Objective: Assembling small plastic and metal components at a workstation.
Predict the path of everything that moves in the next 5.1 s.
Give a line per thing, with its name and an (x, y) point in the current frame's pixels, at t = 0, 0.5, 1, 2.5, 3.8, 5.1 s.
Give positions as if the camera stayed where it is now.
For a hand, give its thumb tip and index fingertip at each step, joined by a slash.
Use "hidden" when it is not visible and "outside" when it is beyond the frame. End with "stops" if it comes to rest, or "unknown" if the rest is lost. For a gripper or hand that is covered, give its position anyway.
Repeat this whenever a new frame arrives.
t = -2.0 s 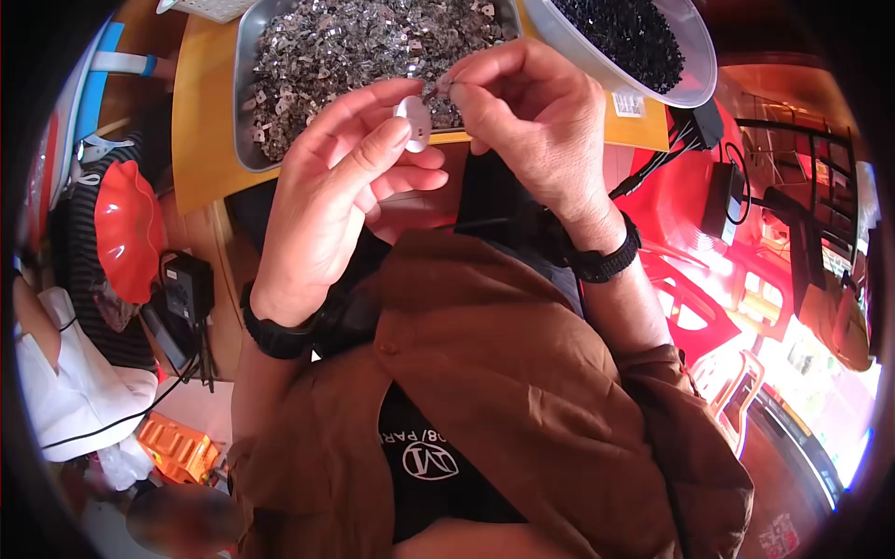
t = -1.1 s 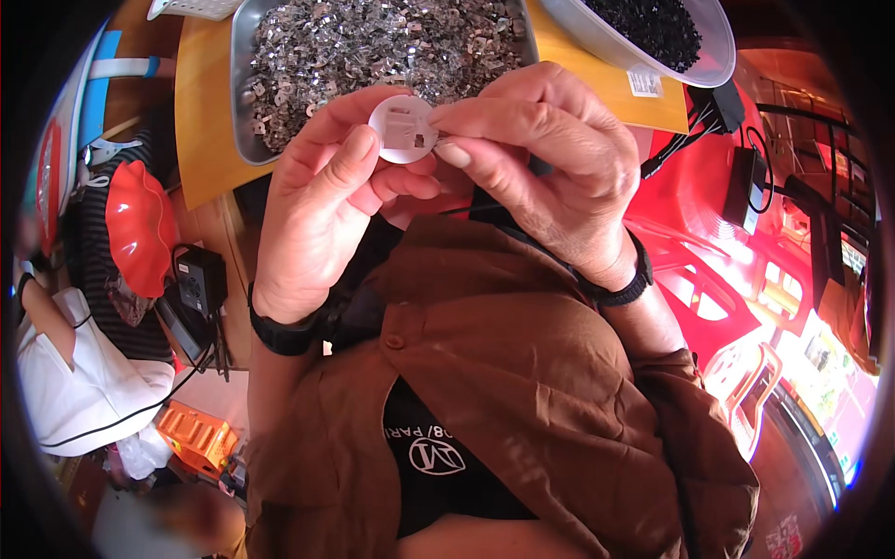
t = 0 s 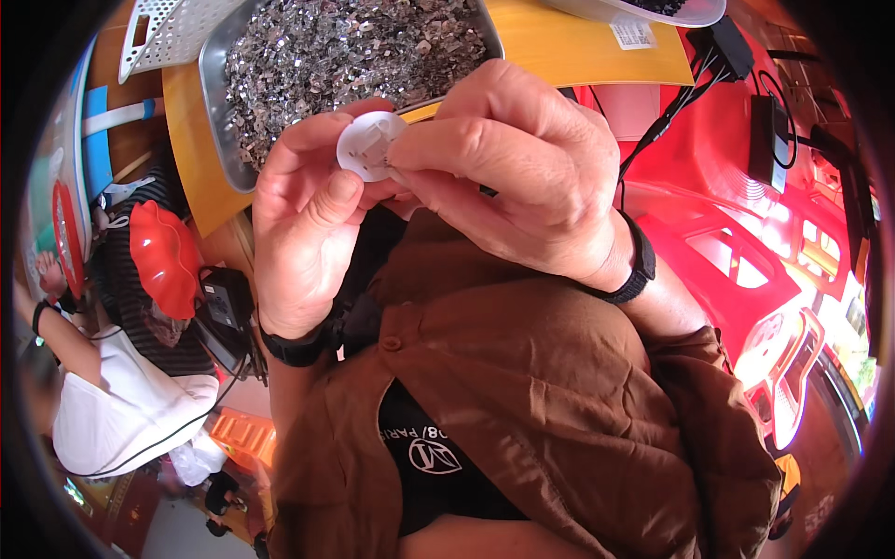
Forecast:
round white plastic housing: (373, 145) (393, 136) (396, 132) (406, 167) (388, 151) (388, 130)
small metal contact clip: (387, 162) (406, 157) (417, 156) hidden hidden hidden
left hand: (341, 179)/(349, 117) (366, 172)/(358, 112) (378, 175)/(356, 118) (376, 188)/(382, 126) (363, 173)/(358, 122) (372, 156)/(358, 105)
right hand: (420, 169)/(417, 150) (438, 155)/(440, 145) (440, 161)/(454, 162) (430, 196)/(419, 162) (429, 158)/(406, 133) (420, 154)/(405, 120)

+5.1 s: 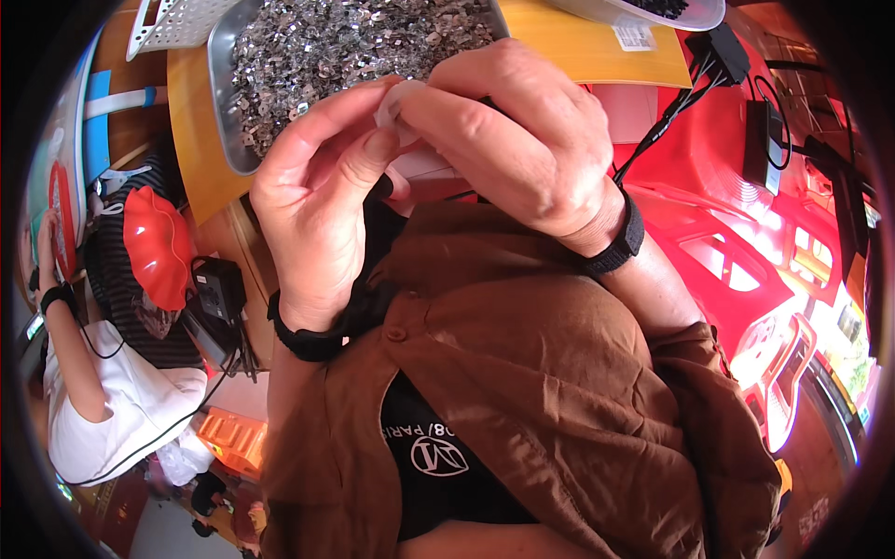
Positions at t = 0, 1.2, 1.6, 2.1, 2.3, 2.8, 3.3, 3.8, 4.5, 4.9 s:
round white plastic housing: (400, 109) (393, 105) (390, 103) (398, 116) (398, 117) (382, 111) (368, 120) (398, 102) (393, 123) (405, 114)
small metal contact clip: hidden (391, 99) (388, 92) (390, 108) (391, 113) (394, 106) (396, 99) (399, 92) (389, 119) (400, 112)
left hand: (383, 133)/(372, 85) (378, 132)/(360, 84) (355, 111)/(347, 68) (379, 133)/(376, 89) (368, 134)/(370, 89) (357, 115)/(359, 79) (349, 107)/(349, 83) (357, 117)/(371, 68) (384, 125)/(376, 94) (371, 130)/(379, 91)
right hand: (429, 135)/(419, 98) (419, 91)/(427, 74) (421, 93)/(415, 66) (431, 115)/(414, 91) (437, 80)/(430, 50) (405, 110)/(403, 92) (392, 129)/(402, 106) (430, 96)/(430, 76) (404, 118)/(411, 100) (407, 112)/(417, 96)

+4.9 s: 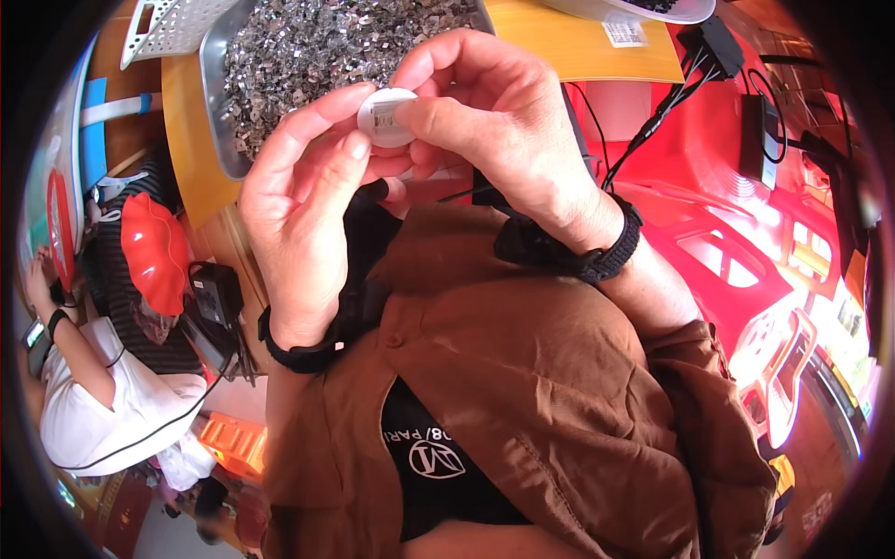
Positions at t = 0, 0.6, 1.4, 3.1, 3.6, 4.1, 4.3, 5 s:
round white plastic housing: (389, 117) (386, 134) (364, 123) (370, 135) (368, 145) (388, 168) (380, 163) (354, 145)
small metal contact clip: (383, 116) (374, 120) (361, 126) (370, 138) hidden hidden hidden hidden
small black plastic insert: hidden hidden hidden hidden (426, 98) (397, 151) (404, 149) (393, 143)
left hand: (355, 135)/(363, 95) (372, 163)/(361, 116) (357, 145)/(355, 85) (368, 161)/(359, 100) (349, 154)/(365, 110) (369, 144)/(402, 143) (382, 152)/(405, 137) (380, 145)/(381, 129)
right hand: (390, 115)/(401, 99) (394, 143)/(407, 118) outside outside (443, 105)/(437, 78) (435, 154)/(410, 151) (433, 158)/(411, 160) (421, 153)/(411, 142)

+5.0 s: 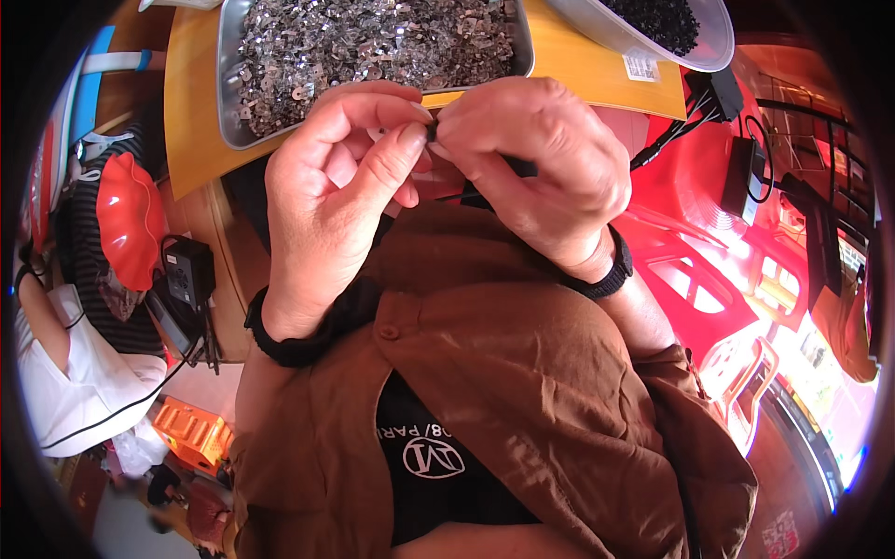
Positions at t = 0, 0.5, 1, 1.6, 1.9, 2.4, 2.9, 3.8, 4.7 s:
round white plastic housing: (392, 124) (375, 109) (392, 125) (410, 140) (415, 144) (427, 154) (413, 129) (412, 118) (427, 124)
small black plastic insert: (431, 130) (420, 119) (430, 128) (427, 130) (426, 132) (432, 141) (420, 116) (407, 112) (419, 126)
left hand: (416, 130)/(417, 115) (405, 125)/(396, 108) (414, 156)/(383, 89) (413, 176)/(382, 105) (419, 179)/(389, 116) (423, 182)/(400, 127) (417, 148)/(398, 115) (394, 128)/(387, 94) (409, 133)/(397, 112)
right hand: (455, 145)/(457, 132) (438, 122)/(433, 123) (450, 129)/(443, 123) (453, 141)/(460, 128) (452, 142)/(460, 129) (452, 144)/(453, 133) (443, 121)/(448, 108) (442, 123)/(440, 104) (442, 134)/(447, 99)

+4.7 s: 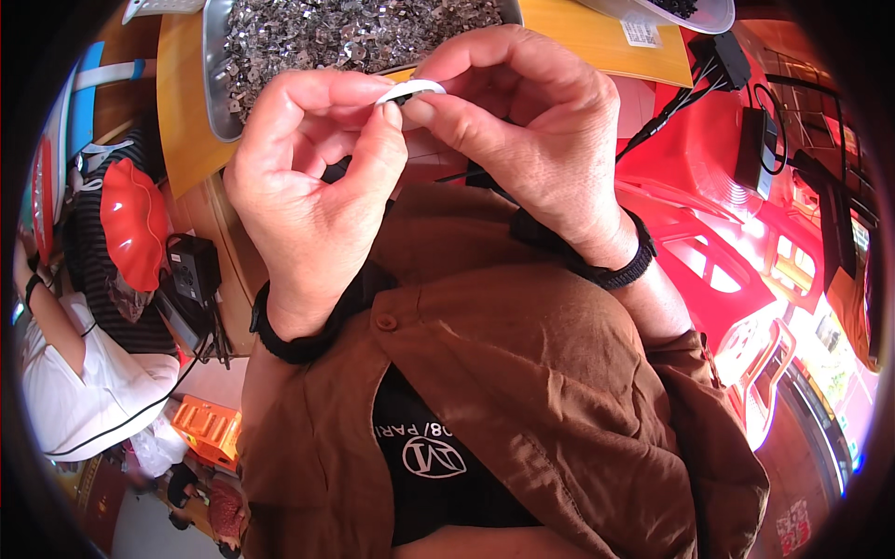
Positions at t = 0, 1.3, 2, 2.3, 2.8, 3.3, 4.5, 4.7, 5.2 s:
round white plastic housing: (410, 96) (419, 100) (426, 88) (432, 90) (412, 91) (401, 113) (411, 107) (397, 99) (411, 99)
small black plastic insert: (401, 99) (404, 105) (412, 95) (422, 93) (415, 76) (412, 100) (419, 95) (401, 86) (408, 92)
left hand: (392, 107)/(376, 86) (392, 120)/(386, 93) (398, 119)/(400, 79) (403, 118)/(400, 78) (382, 108)/(388, 66) (363, 118)/(368, 88) (388, 113)/(384, 74) (372, 108)/(369, 70) (390, 110)/(377, 73)
right hand: (427, 105)/(429, 69) (430, 98)/(437, 76) (422, 98)/(426, 68) (435, 93)/(438, 69) (430, 79)/(439, 74) (444, 100)/(419, 65) (450, 88)/(436, 65) (434, 96)/(428, 90) (439, 98)/(430, 70)

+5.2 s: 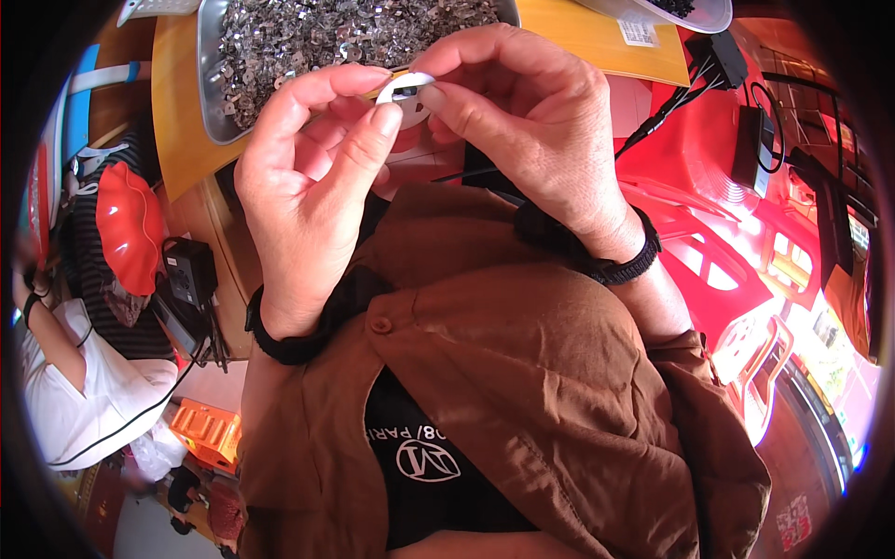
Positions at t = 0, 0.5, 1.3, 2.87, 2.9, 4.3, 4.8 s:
round white plastic housing: (407, 99) (405, 97) (420, 99) (405, 110) (407, 108) (396, 129) (385, 100)
small black plastic insert: (404, 92) (400, 94) (417, 96) (402, 100) (405, 96) (402, 116) (383, 88)
left hand: (386, 111)/(373, 73) (389, 119)/(373, 78) (407, 122)/(403, 81) (400, 113)/(384, 75) (402, 113)/(383, 68) (352, 114)/(375, 103) (352, 113)/(356, 64)
right hand: (435, 98)/(426, 71) (419, 100)/(414, 73) (426, 100)/(427, 75) (423, 102)/(434, 96) (427, 97)/(434, 92) (434, 106)/(418, 89) (414, 88)/(414, 77)

